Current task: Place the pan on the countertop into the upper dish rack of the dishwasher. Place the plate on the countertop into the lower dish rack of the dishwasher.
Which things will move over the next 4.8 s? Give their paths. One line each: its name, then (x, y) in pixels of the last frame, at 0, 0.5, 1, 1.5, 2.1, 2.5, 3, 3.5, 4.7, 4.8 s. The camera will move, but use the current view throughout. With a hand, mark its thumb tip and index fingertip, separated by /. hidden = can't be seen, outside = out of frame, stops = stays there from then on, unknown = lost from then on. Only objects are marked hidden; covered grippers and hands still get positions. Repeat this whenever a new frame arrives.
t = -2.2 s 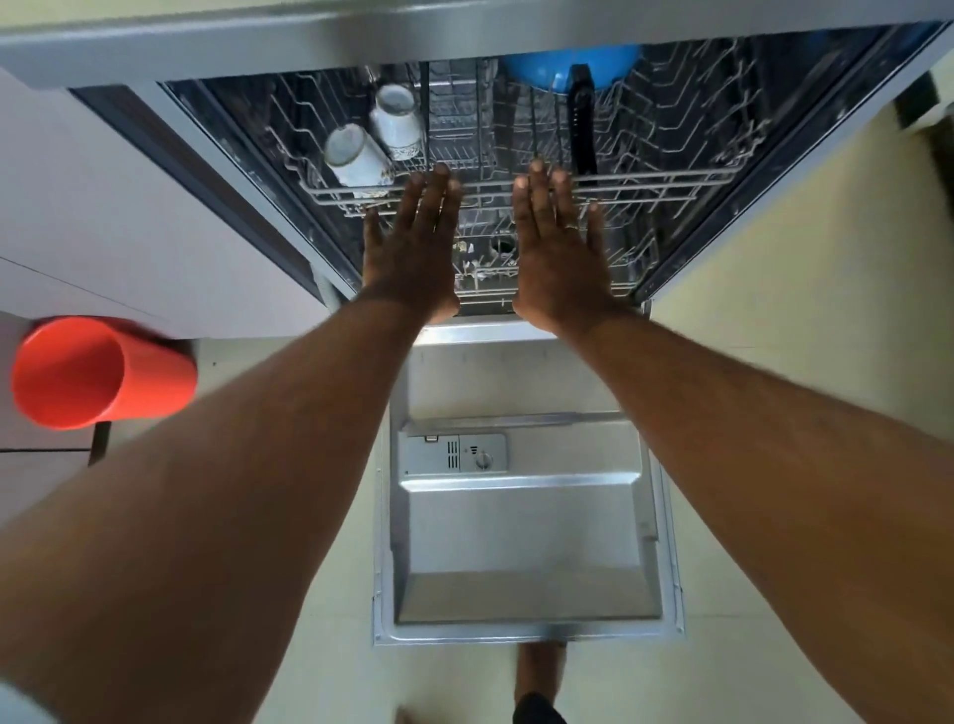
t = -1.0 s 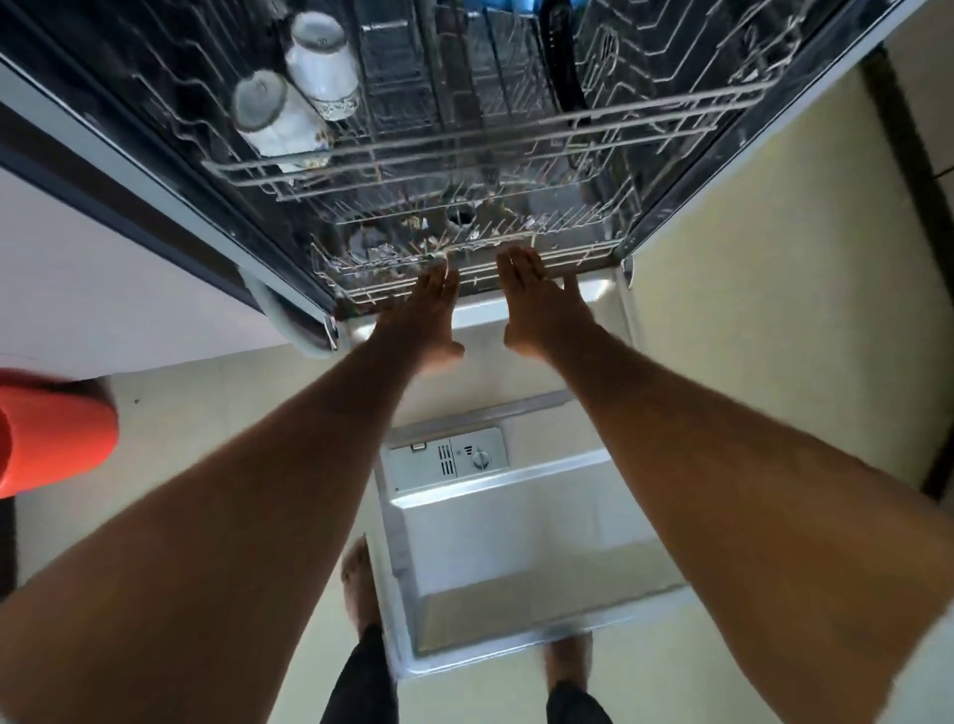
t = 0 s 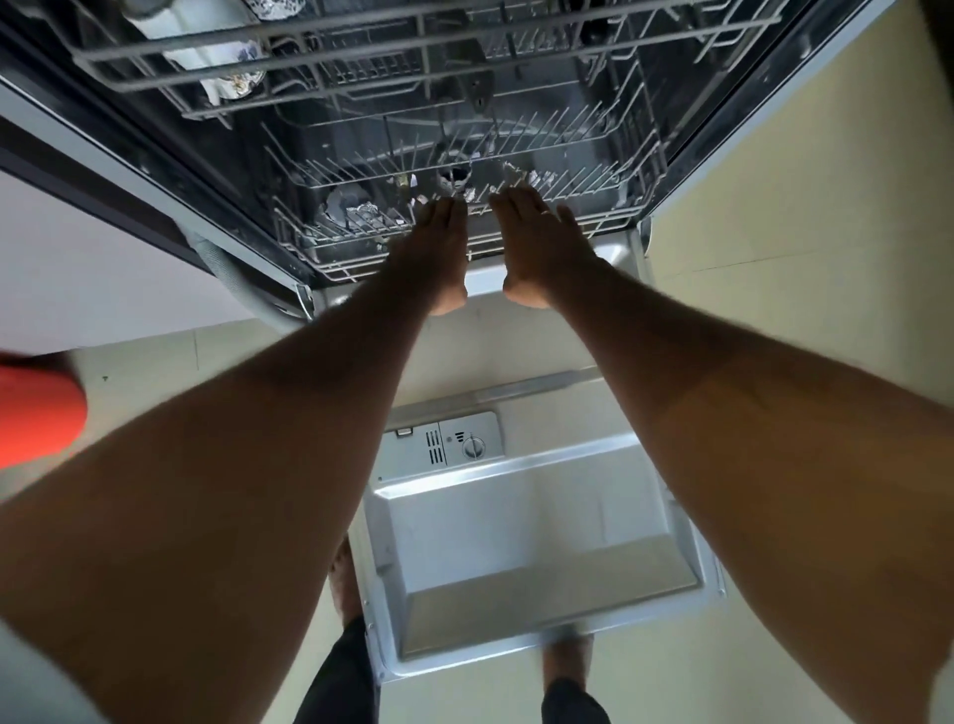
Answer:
large empty-style wire plate rack: (465, 164) (473, 191) (482, 267) (496, 337) (498, 373) stops
left hand: (446, 292)/(450, 195) (466, 374)/(470, 281) (491, 499)/(497, 412) (513, 632)/(523, 530) outside/(546, 619) (555, 713)/(540, 594) unknown
right hand: (513, 277)/(498, 188) (530, 354)/(516, 271) (560, 485)/(545, 406) (594, 613)/(568, 529) (615, 711)/(590, 616) (621, 698)/(593, 594) outside/(502, 564) unknown

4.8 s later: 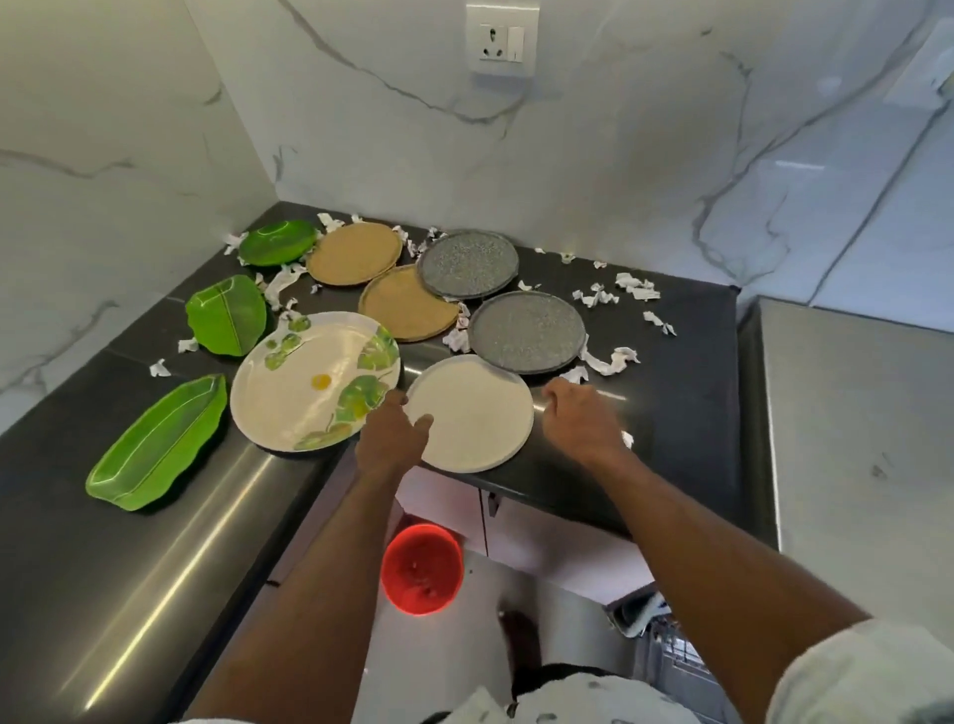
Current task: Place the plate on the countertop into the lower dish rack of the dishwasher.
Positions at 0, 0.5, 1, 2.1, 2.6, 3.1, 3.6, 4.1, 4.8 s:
plain white plate: (470, 413) (469, 413) (467, 415) (422, 553) outside outside outside outside outside
grey speckled plate: (526, 331) (526, 331) (534, 331) (596, 477) outside outside outside outside outside
left hand: (430, 416)/(407, 405) (427, 417)/(398, 415) (415, 436)/(391, 426) (373, 608)/(359, 601) outside outside outside outside outside
right hand: (553, 402)/(546, 396) (537, 376)/(530, 378) (548, 350)/(548, 360) (618, 551)/(625, 555) outside outside outside outside outside

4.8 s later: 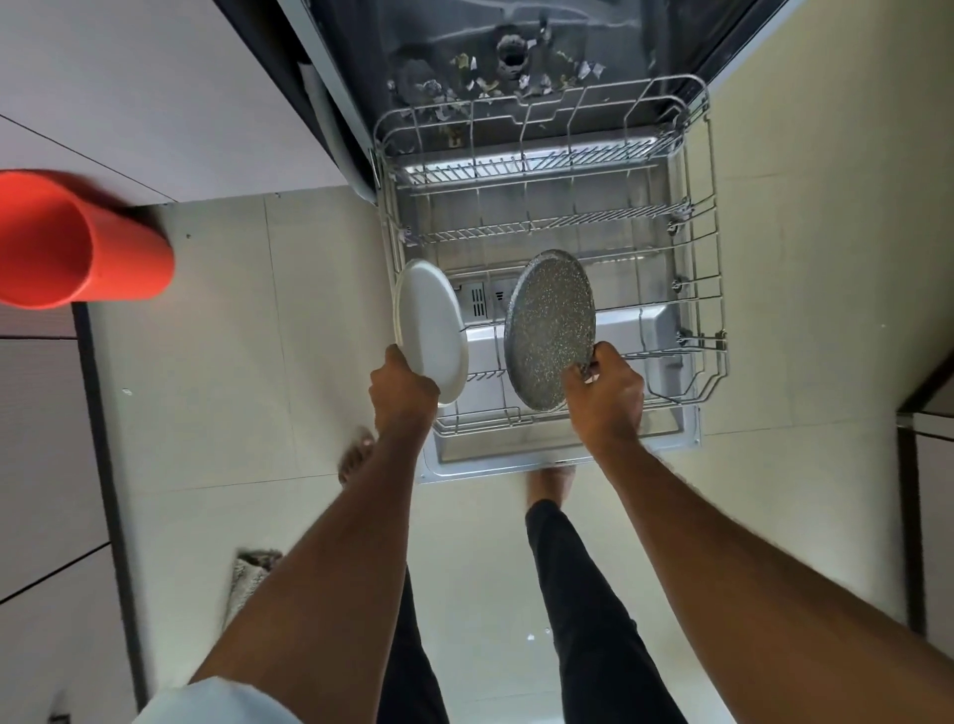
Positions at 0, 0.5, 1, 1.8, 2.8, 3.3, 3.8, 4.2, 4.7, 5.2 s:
plain white plate: (432, 331) (434, 358) (439, 354) (450, 344) (427, 380) stops
grey speckled plate: (549, 330) (534, 332) (536, 334) (510, 350) (461, 342) (337, 414) stops
left hand: (418, 386)/(404, 367) (429, 412)/(414, 395) (444, 397)/(421, 377) (464, 410)/(441, 402) (428, 396)/(416, 365) (247, 314)/(244, 302) unknown
right hand: (572, 365)/(582, 364) (557, 369)/(565, 369) (558, 369)/(563, 369) (524, 383)/(537, 380) (492, 398)/(491, 388) (360, 285)/(355, 295) unknown

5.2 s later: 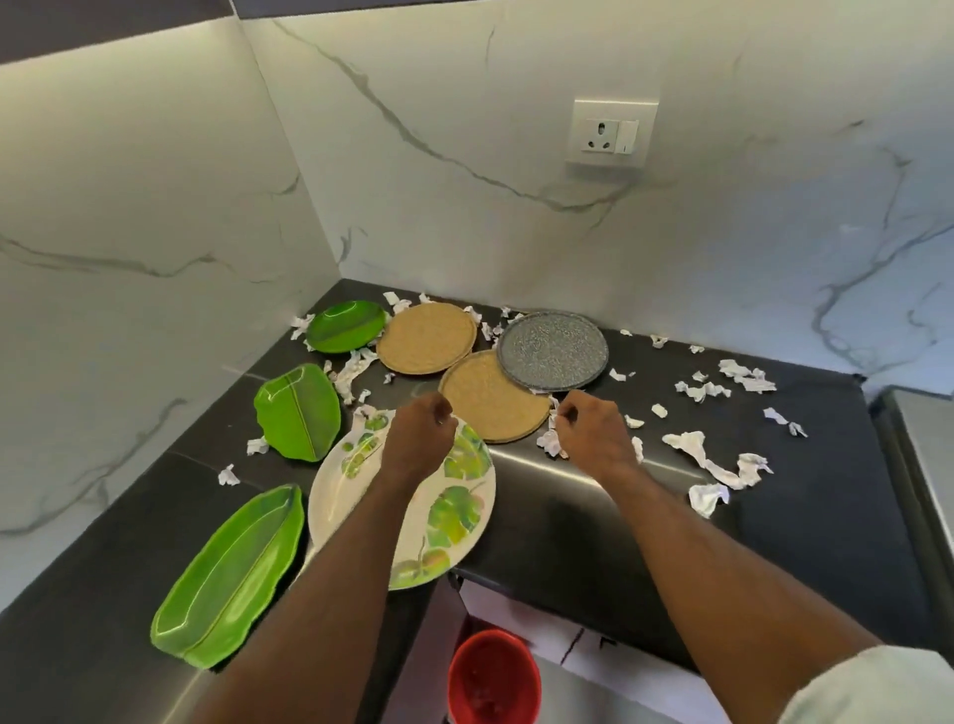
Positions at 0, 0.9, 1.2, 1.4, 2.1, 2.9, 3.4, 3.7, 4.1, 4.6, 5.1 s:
grey speckled plate: (552, 351) (552, 351) (553, 351) (555, 357) (588, 343) (677, 439) outside outside outside outside outside
tan speckled plate: (493, 396) (493, 396) (498, 395) (508, 395) (486, 359) (527, 433) (586, 681) outside outside outside outside
left hand: (451, 422)/(449, 417) (457, 397)/(443, 390) (457, 391)/(437, 385) (465, 383)/(449, 382) (453, 347)/(448, 345) (504, 453)/(495, 436) outside outside outside outside outside
right hand: (564, 416)/(563, 420) (571, 378)/(589, 382) (572, 369)/(577, 375) (568, 377)/(573, 384) (604, 361)/(611, 359) (721, 475)/(722, 473) outside outside outside outside outside

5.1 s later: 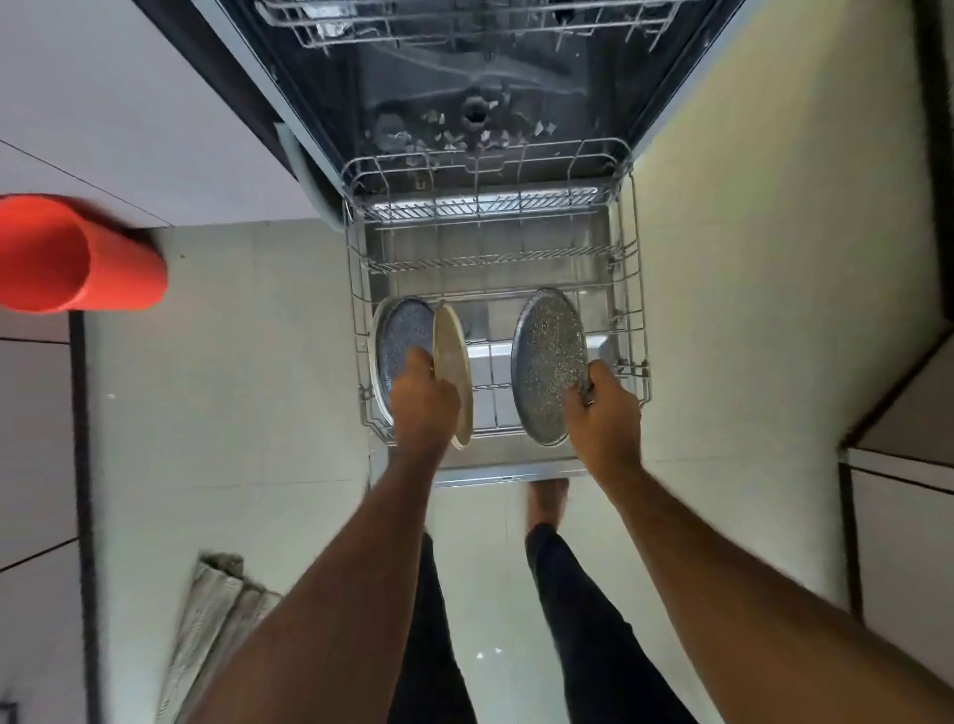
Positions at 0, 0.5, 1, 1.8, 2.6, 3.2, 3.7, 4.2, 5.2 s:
grey speckled plate: (549, 366) (559, 360) (554, 349) (536, 352) (523, 356) stops
tan speckled plate: (453, 373) (469, 348) (481, 370) (487, 367) (491, 383) (491, 383) hidden hidden hidden
left hand: (432, 390)/(431, 375) (462, 362)/(455, 337) (525, 396)/(489, 334) (523, 404)/(485, 359) (475, 362)/(469, 344) outside unknown
right hand: (574, 385)/(577, 389) (579, 380)/(586, 383) (571, 371)/(577, 371) (551, 366)/(558, 362) (546, 350)/(554, 326) outside unknown

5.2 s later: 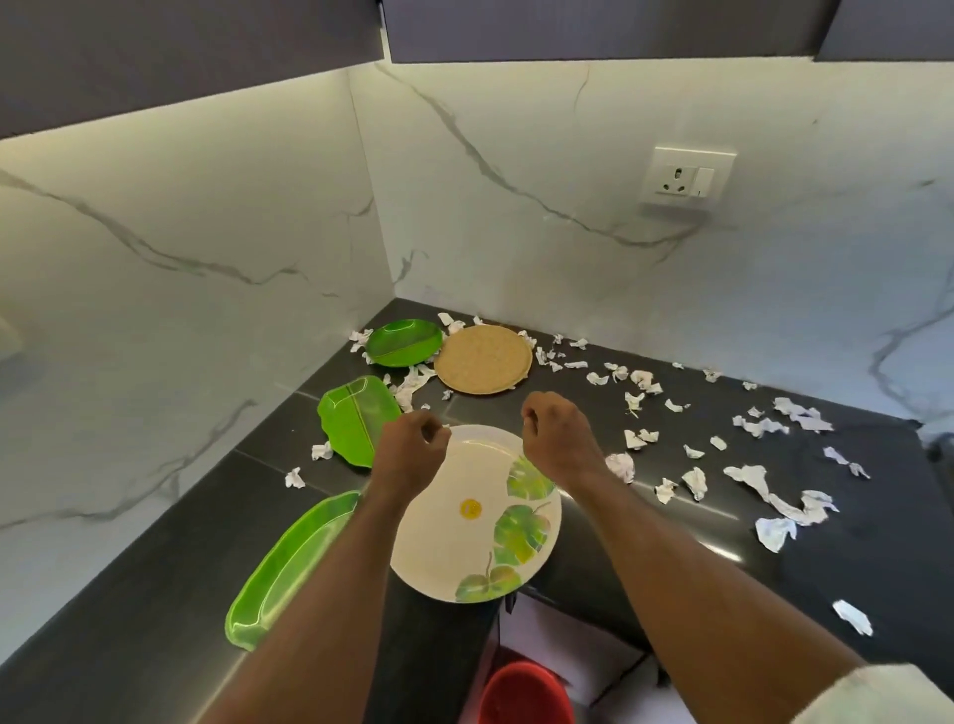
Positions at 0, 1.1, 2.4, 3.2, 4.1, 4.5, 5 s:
tan speckled plate: (483, 360) (482, 358) (601, 472) outside outside outside outside
left hand: (443, 433)/(439, 441) (463, 382)/(459, 381) (537, 497)/(533, 498) outside outside outside outside
right hand: (535, 413)/(528, 420) (503, 358)/(512, 366) (672, 451)/(657, 460) outside unknown

